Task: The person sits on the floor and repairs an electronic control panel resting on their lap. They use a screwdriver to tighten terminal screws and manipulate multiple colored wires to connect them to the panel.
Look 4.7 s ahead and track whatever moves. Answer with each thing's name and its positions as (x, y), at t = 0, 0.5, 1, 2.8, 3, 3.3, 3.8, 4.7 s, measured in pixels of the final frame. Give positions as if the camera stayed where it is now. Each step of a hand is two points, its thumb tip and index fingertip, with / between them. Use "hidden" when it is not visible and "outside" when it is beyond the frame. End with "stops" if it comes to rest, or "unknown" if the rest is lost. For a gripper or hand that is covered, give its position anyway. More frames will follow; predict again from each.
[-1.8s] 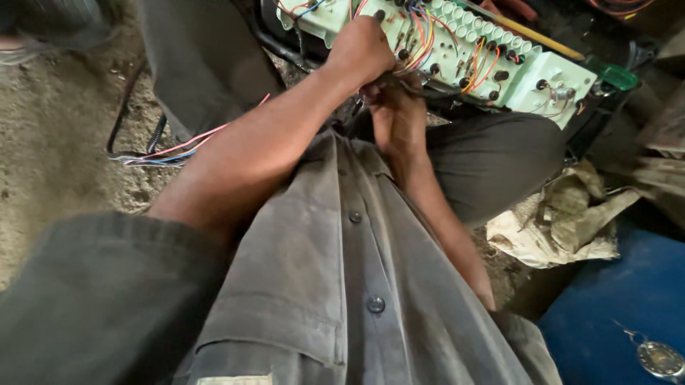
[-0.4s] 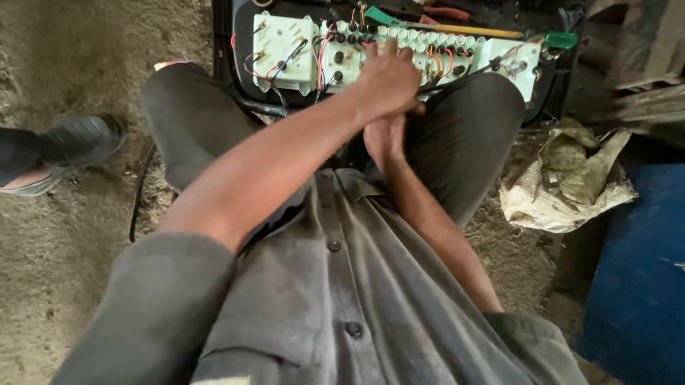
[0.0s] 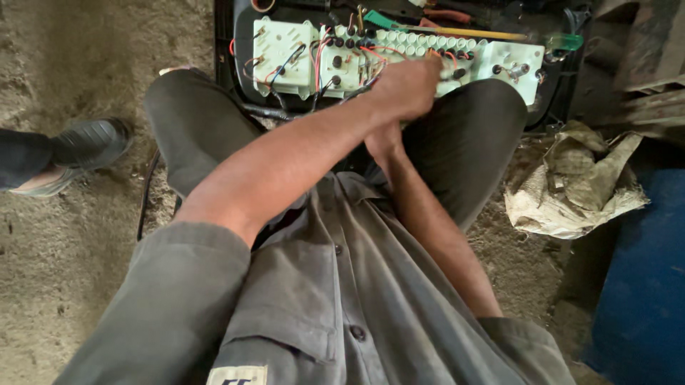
black wiring harness with colored wires: (359, 94) (362, 68) (361, 74) hidden hidden (394, 60) (350, 116) (373, 106)
left hand: (435, 75)/(430, 72) (418, 19)/(398, 25) (416, 23)/(398, 22) unknown
right hand: (359, 89)/(360, 89) (357, 93)/(353, 104) (357, 106)/(360, 119) (330, 134)/(330, 131) (324, 151)/(325, 148) (352, 157)/(359, 159) (371, 133)/(375, 137) (413, 74)/(414, 75)

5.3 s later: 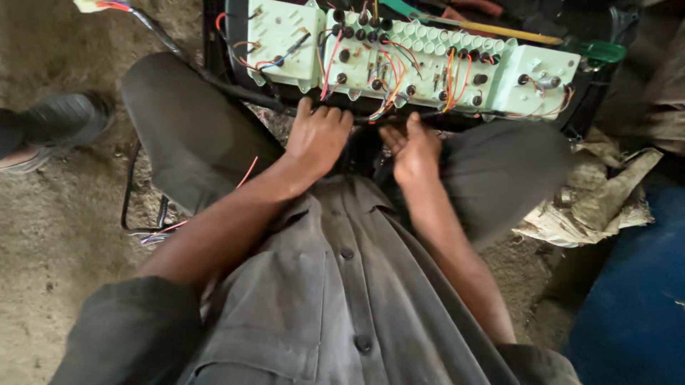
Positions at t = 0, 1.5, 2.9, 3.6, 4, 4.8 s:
black wiring harness with colored wires: (369, 120) (369, 133) (369, 135) (380, 126) (374, 125) (373, 128)
left hand: (343, 127)/(345, 122) (358, 184)/(357, 177) (371, 146)/(390, 140) (383, 123)/(378, 117) (371, 107)/(363, 107) (367, 97)/(358, 105)
right hand: (413, 117)/(410, 119) (389, 127)/(382, 134) (369, 154)/(369, 134) (381, 132)/(376, 142) (374, 132)/(367, 140) (376, 144)/(373, 140)

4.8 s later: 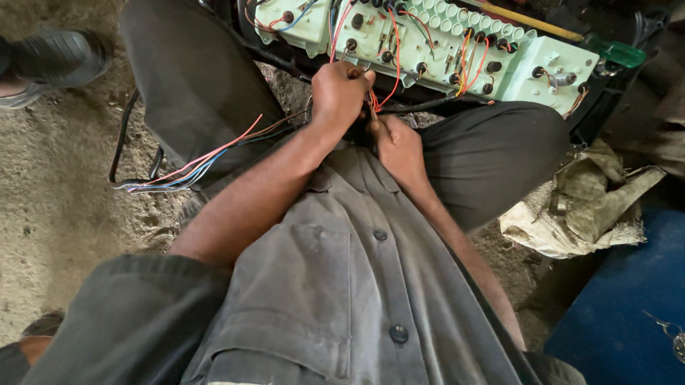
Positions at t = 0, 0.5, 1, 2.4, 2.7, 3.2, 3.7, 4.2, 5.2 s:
black wiring harness with colored wires: (375, 107) (378, 107) (379, 108) (384, 99) (383, 99) (384, 98) (377, 90) (375, 83) (375, 94)
left hand: (373, 73)/(363, 81) (361, 102)/(356, 107) (373, 120)/(377, 124) (363, 84)/(368, 84) (368, 112)/(361, 76) (385, 101)/(383, 73) (393, 101)/(399, 84) (378, 55)/(388, 70) (395, 70)/(386, 93)
right hand: (375, 124)/(374, 120) (382, 129)/(375, 131) (378, 139)/(387, 156) (406, 104)/(408, 97) (399, 108)/(408, 92) (397, 89)/(385, 94) (387, 64)/(378, 66) (401, 72)/(383, 69) (397, 74)/(386, 76)

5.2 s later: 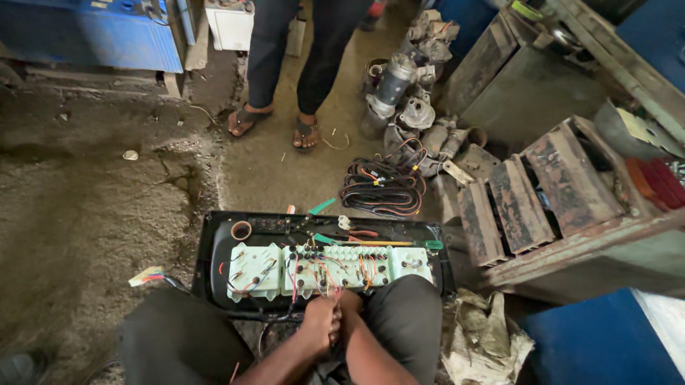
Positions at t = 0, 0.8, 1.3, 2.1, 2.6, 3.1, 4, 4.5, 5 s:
black wiring harness with colored wires: (326, 308) (330, 306) (326, 304) (320, 303) (321, 317) stops
left hand: (336, 287)/(337, 303) (349, 310)/(342, 298) (340, 272)/(345, 285) (332, 269)/(337, 284) (334, 290)/(337, 310) (322, 298)/(328, 319) (293, 296)/(303, 294) (336, 328)/(338, 316) (334, 329)/(344, 318)
right hand: (334, 290)/(328, 294) (330, 294)/(326, 302) (326, 292)/(324, 300) (324, 296)/(324, 304) (336, 311)/(336, 318) (336, 309)/(340, 316) (336, 291)/(335, 289) (337, 295)/(334, 297) (337, 296)/(332, 300)

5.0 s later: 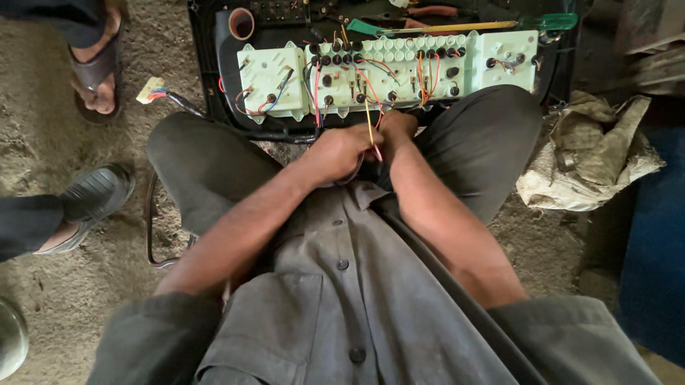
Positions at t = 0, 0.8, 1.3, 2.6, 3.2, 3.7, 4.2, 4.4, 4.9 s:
black wiring harness with colored wires: (366, 139) (356, 134) (354, 146) (358, 140) (356, 145) (351, 138) (348, 131) (352, 130) (353, 127)
left hand: (373, 152)/(386, 140) (372, 134)/(376, 131) (359, 143)/(358, 145) (378, 142)/(379, 146) (361, 138)/(360, 155) (350, 133)/(354, 148) (338, 119)/(339, 120) (329, 113)/(332, 109) (333, 120)/(332, 114)
right hand: (385, 107)/(380, 112) (380, 123)/(379, 130) (386, 122)/(384, 127) (389, 110)/(386, 111) (369, 109)/(366, 114) (377, 110)/(381, 115) (372, 146)/(368, 130) (367, 133)/(363, 125) (370, 123)/(367, 116)

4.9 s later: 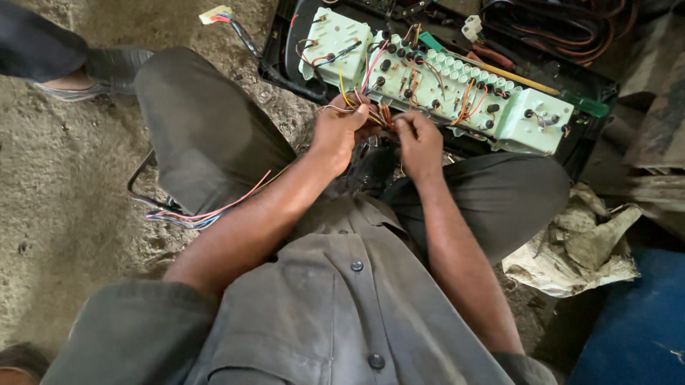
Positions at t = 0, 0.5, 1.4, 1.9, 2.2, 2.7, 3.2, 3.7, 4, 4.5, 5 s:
black wiring harness with colored wires: (380, 121) (390, 123) (391, 128) (391, 128) (394, 125) (398, 123) (395, 128) (399, 130) (393, 129) (388, 136) (387, 135)
left hand: (365, 106)/(366, 100) (390, 127)/(386, 121) (389, 134)/(390, 125) (384, 127)/(385, 114) (386, 125)/(387, 114) (393, 123)/(390, 120) (388, 123)/(387, 115) (401, 121)/(395, 119) (386, 114)/(382, 111) (376, 129)/(370, 123) (374, 128)/(368, 124)
right hand: (396, 124)/(396, 118) (393, 130)/(396, 126) (402, 132)/(403, 127) (397, 137)/(401, 126) (401, 132)/(402, 127) (404, 130)/(405, 126) (408, 130)/(407, 125) (408, 132)/(408, 127) (406, 133)/(407, 127) (420, 135)/(421, 125) (411, 132)/(412, 124)

